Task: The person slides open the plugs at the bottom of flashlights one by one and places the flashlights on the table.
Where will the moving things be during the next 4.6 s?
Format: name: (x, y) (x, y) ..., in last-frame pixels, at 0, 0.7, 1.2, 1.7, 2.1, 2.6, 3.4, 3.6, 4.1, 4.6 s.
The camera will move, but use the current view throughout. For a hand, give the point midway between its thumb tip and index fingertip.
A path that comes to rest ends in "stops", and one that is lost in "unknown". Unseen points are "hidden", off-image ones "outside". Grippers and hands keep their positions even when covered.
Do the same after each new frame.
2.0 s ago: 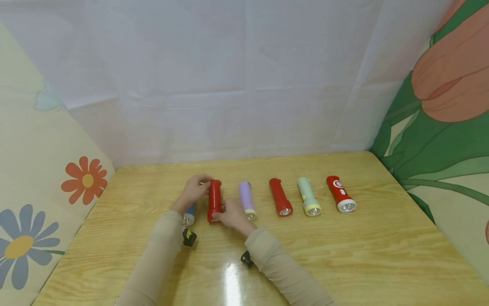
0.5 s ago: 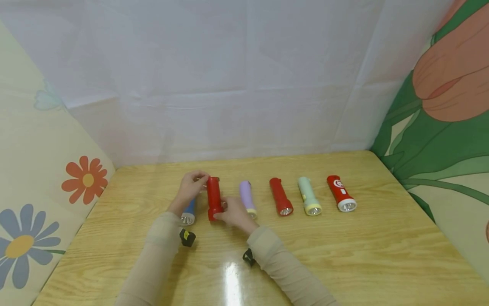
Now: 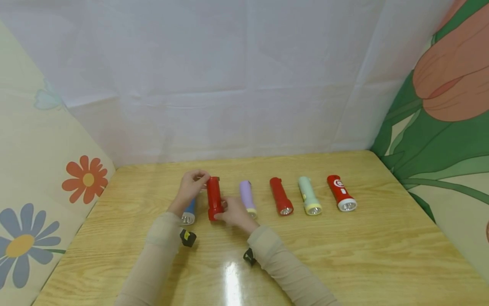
left hand: (210, 177) (209, 176) (209, 175) (208, 176) (209, 177) (208, 177) (208, 179) (207, 180) (207, 183) (208, 187)

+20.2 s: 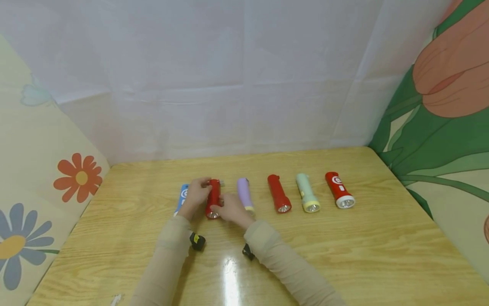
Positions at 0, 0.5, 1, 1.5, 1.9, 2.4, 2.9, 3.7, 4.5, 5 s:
left hand: (212, 183) (212, 182) (212, 180) (213, 185) (213, 190) (216, 193) (220, 193) (231, 184) (238, 183) (240, 183)
right hand: (214, 208) (217, 209) (218, 205) (226, 204) (233, 206) (248, 204) (255, 203) (256, 203) (252, 206) (250, 207)

